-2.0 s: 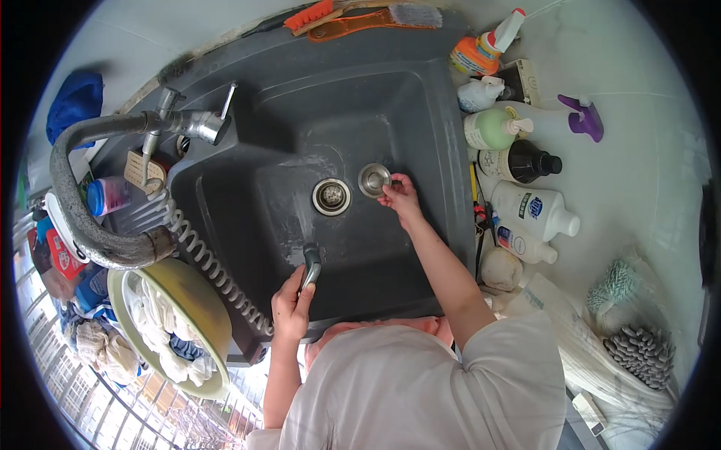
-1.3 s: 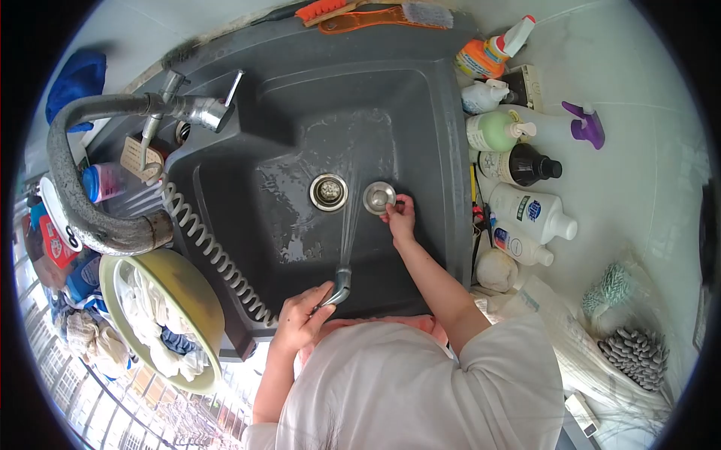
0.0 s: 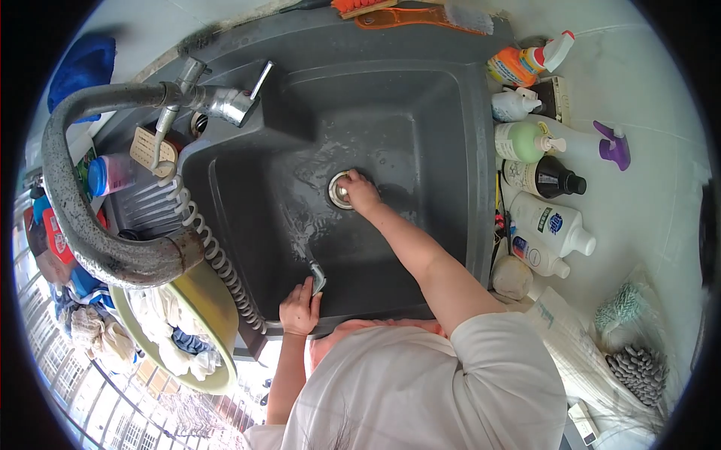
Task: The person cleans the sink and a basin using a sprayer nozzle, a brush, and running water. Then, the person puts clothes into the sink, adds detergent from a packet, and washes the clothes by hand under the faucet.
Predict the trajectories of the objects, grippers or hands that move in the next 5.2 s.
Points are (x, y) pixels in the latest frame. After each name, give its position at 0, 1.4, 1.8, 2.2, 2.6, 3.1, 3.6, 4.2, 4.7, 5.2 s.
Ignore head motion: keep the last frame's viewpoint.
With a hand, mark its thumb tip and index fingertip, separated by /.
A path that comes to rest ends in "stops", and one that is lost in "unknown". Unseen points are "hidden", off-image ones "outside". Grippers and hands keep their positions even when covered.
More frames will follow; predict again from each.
sprayer nozzle with coiled hose: (317, 277) (310, 290) (311, 298) (313, 296) (315, 294) (252, 386) (148, 449) hidden hidden hidden
chrome faucet valve lever: (190, 73) hidden (218, 53) (198, 62) (186, 68) hidden hidden hidden hidden hidden
left hand: (319, 293)/(310, 276) (317, 297)/(304, 280) (320, 305)/(308, 288) (321, 303)/(310, 288) (323, 302)/(312, 286) (304, 375)/(271, 350) (169, 416)/(142, 412) (152, 369)/(139, 363) (152, 373)/(141, 367) (146, 367)/(136, 361)
right hand: (346, 198)/(340, 186) (207, 47)/(211, 49) (178, 66)/(213, 59) (161, 77)/(189, 75) (159, 65)/(171, 82) (404, 296)/(393, 291) (162, 407)/(127, 407) unknown

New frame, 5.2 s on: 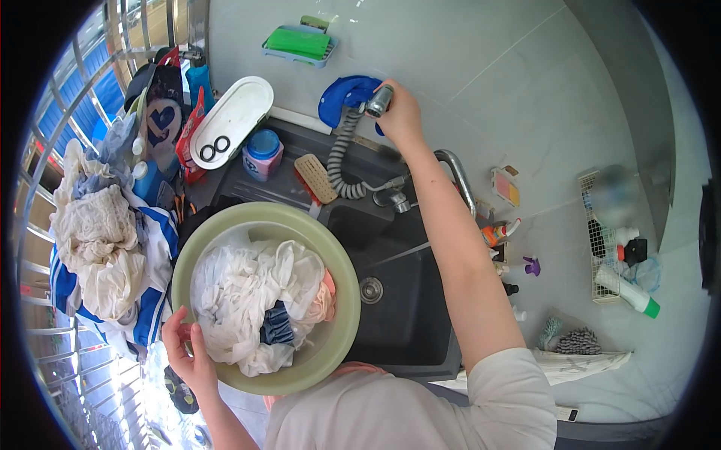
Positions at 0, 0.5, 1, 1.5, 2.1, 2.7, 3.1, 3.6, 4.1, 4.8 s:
green plastic basin: (266, 298) (266, 298) (263, 299) (354, 314) (401, 316) (426, 305) (437, 306) (431, 292) (429, 275) (439, 280)
bundle of white, navy and pink clothes: (263, 304) (263, 304) (270, 306) (382, 326) (414, 302) (389, 259) stops
left hand: (194, 327)/(182, 311) (178, 317)/(161, 301) (191, 320)/(179, 312) (308, 321)/(296, 316) (360, 305)/(349, 292) (386, 293)/(377, 307) (407, 325)/(400, 315) (389, 257)/(386, 250) (401, 299)/(406, 280) (407, 270)/(418, 257)
right hand: (368, 112)/(381, 93) (332, 217)/(347, 197) (335, 276)/(338, 271) (423, 302)/(423, 295) (453, 300)/(456, 293) (464, 257)/(465, 257) (470, 262)/(473, 261) (485, 302)/(488, 295) (475, 309)/(483, 312) (483, 316)/(488, 321)

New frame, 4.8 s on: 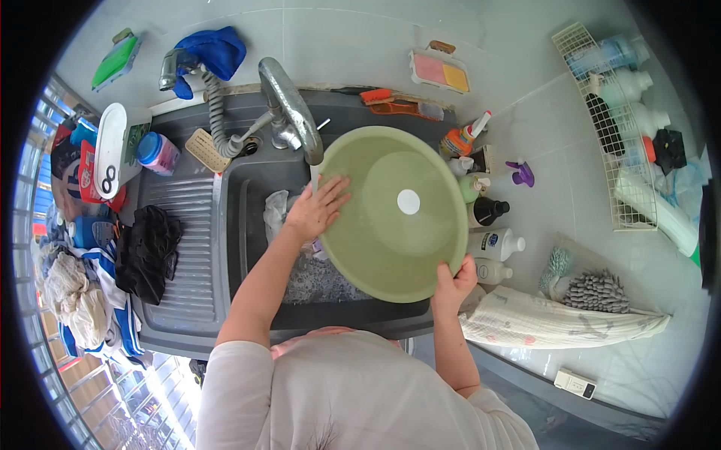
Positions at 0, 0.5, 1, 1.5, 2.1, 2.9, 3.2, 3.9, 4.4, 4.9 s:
green plastic basin: (391, 214) (333, 254) (316, 236) (357, 222) (371, 214) (356, 240) (329, 239) (298, 245) (292, 253) (290, 246)
left hand: (338, 213)/(349, 193) (267, 235)/(278, 215) (258, 237)/(253, 189) (283, 230)/(271, 198) (381, 257)/(386, 232) (289, 238)/(272, 224) (276, 234)/(275, 216) (257, 256)/(257, 276) (263, 285)/(257, 285) (267, 292)/(265, 301)
right hand: (442, 260)/(449, 268) (396, 263)/(394, 253) (359, 262)/(358, 259) (413, 247)/(413, 245) (426, 260)/(428, 270) (409, 256)/(413, 246) (376, 261)/(372, 255) (282, 175)/(264, 188) (295, 237)/(288, 231) (306, 244)/(293, 225)

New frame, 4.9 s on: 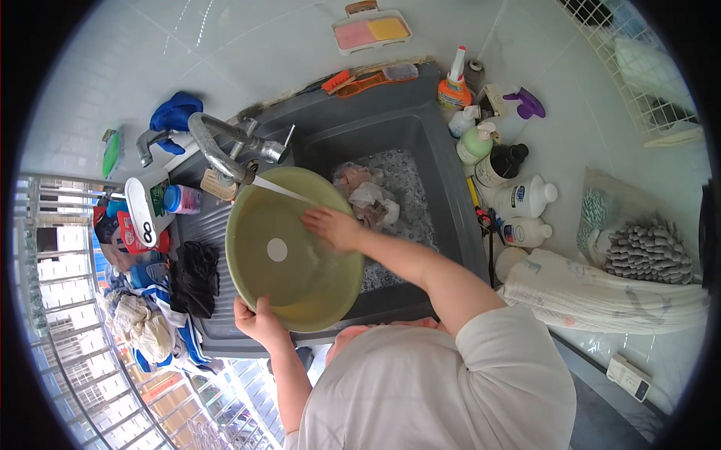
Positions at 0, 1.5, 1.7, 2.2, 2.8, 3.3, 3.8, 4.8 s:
green plastic basin: (294, 249) (123, 246) (126, 250) (139, 247) (198, 242) (222, 263) (208, 266) (208, 266)
black garment: (194, 278) (194, 278) (195, 289) (265, 256) (337, 264) stops
bundle of cream and light blue clothes: (140, 326) (140, 326) (140, 326) (140, 326) (140, 326) (140, 326) (134, 318) (259, 308)
left hand: (264, 295)/(261, 302) (130, 343)/(125, 333) (126, 342)/(124, 330) (137, 332)/(137, 324) (175, 316)/(176, 306) (170, 334)/(173, 339) (143, 331)/(123, 327) (251, 401)/(225, 400)
right hand: (323, 241)/(306, 227) (211, 318)/(186, 291) (196, 301)/(175, 277) (319, 247)/(327, 222) (321, 254)/(330, 238) (260, 289)/(265, 276) (246, 309)/(250, 294) (345, 311)/(325, 286)

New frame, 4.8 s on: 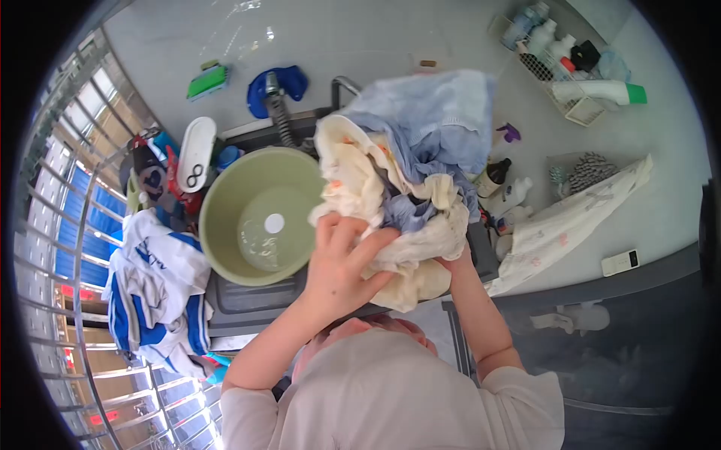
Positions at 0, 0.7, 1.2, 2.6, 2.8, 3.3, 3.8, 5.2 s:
bundle of cream and light blue clothes: (400, 186) (430, 202) (412, 217) (420, 218) stops
white jacket with blue stripes: (158, 290) (158, 290) (158, 290) hidden hidden hidden hidden (116, 443)
off-white garment: hidden hidden hidden (158, 299) (155, 311) (156, 312) (178, 296) (181, 295)
left hand: (383, 272)/(386, 236) (337, 249)/(339, 233) (192, 319)/(177, 313) unknown
right hand: (440, 213)/(420, 203) (459, 158)/(456, 154) (401, 230)/(408, 210) (193, 334)/(188, 298) (165, 346)/(160, 302) (148, 268)/(146, 245) (186, 315)/(159, 296) outside

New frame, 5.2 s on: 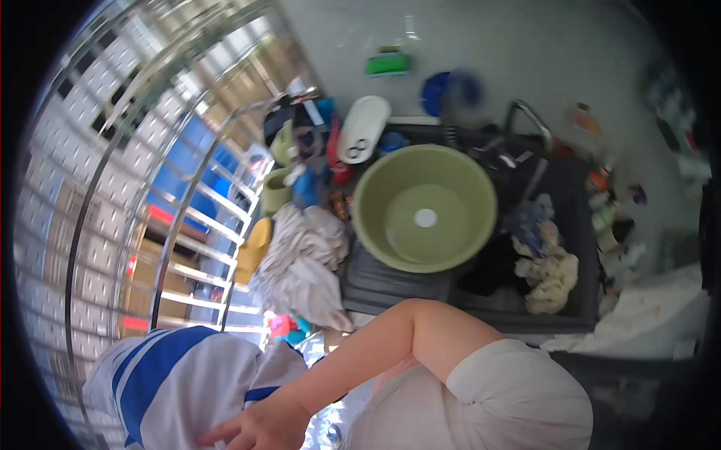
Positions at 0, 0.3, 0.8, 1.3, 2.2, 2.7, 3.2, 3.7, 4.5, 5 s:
white jacket with blue stripes: (191, 382) (572, 361) (619, 216) (567, 243) (526, 246) stops
off-white garment: (304, 259) (304, 259) (304, 259) (304, 259) (304, 259) (304, 259) (302, 257) (269, 290) (242, 275) (224, 151)
right hand: outside outside (653, 202)/(658, 182) (595, 247)/(596, 238) (497, 267)/(487, 238) (518, 268)/(517, 255) (520, 288)/(525, 271) (517, 281)/(523, 262) (525, 298)/(532, 280) (519, 287)/(528, 270)

